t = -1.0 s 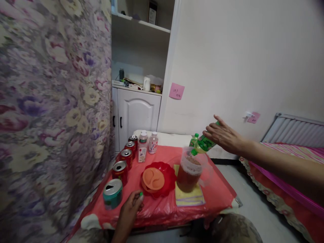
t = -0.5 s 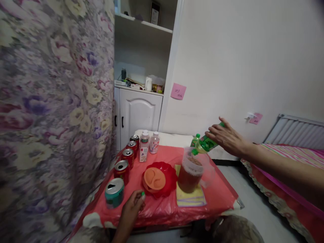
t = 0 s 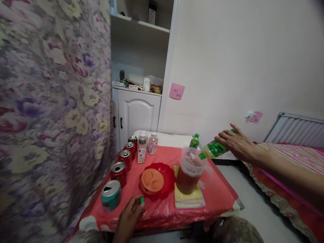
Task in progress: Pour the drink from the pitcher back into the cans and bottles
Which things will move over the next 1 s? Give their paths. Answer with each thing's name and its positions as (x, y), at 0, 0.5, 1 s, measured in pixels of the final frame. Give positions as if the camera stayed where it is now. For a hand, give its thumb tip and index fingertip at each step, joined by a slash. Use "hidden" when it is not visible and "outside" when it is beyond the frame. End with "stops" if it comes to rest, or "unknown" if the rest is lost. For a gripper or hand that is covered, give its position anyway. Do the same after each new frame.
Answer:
green tea bottle: (217, 147) (216, 145) (221, 159)
green bottle cap: (142, 200) (146, 201) (149, 203)
left hand: (145, 202)/(143, 198) (149, 202)/(147, 198) (151, 203)/(150, 199)
right hand: (227, 142)/(215, 139) (228, 144)/(216, 140) (225, 177)/(218, 155)

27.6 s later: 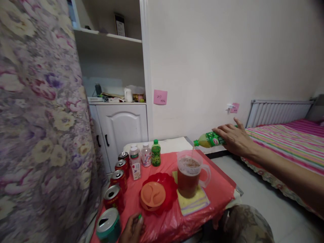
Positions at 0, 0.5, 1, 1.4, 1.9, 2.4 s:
green tea bottle: (213, 139) (212, 138) (211, 138) (209, 138) (205, 139) (201, 141)
right hand: (225, 138)/(214, 131) (225, 137)/(212, 130) (223, 135)/(210, 130) (221, 134)/(208, 131) (214, 134)/(202, 133) (203, 136)/(196, 136)

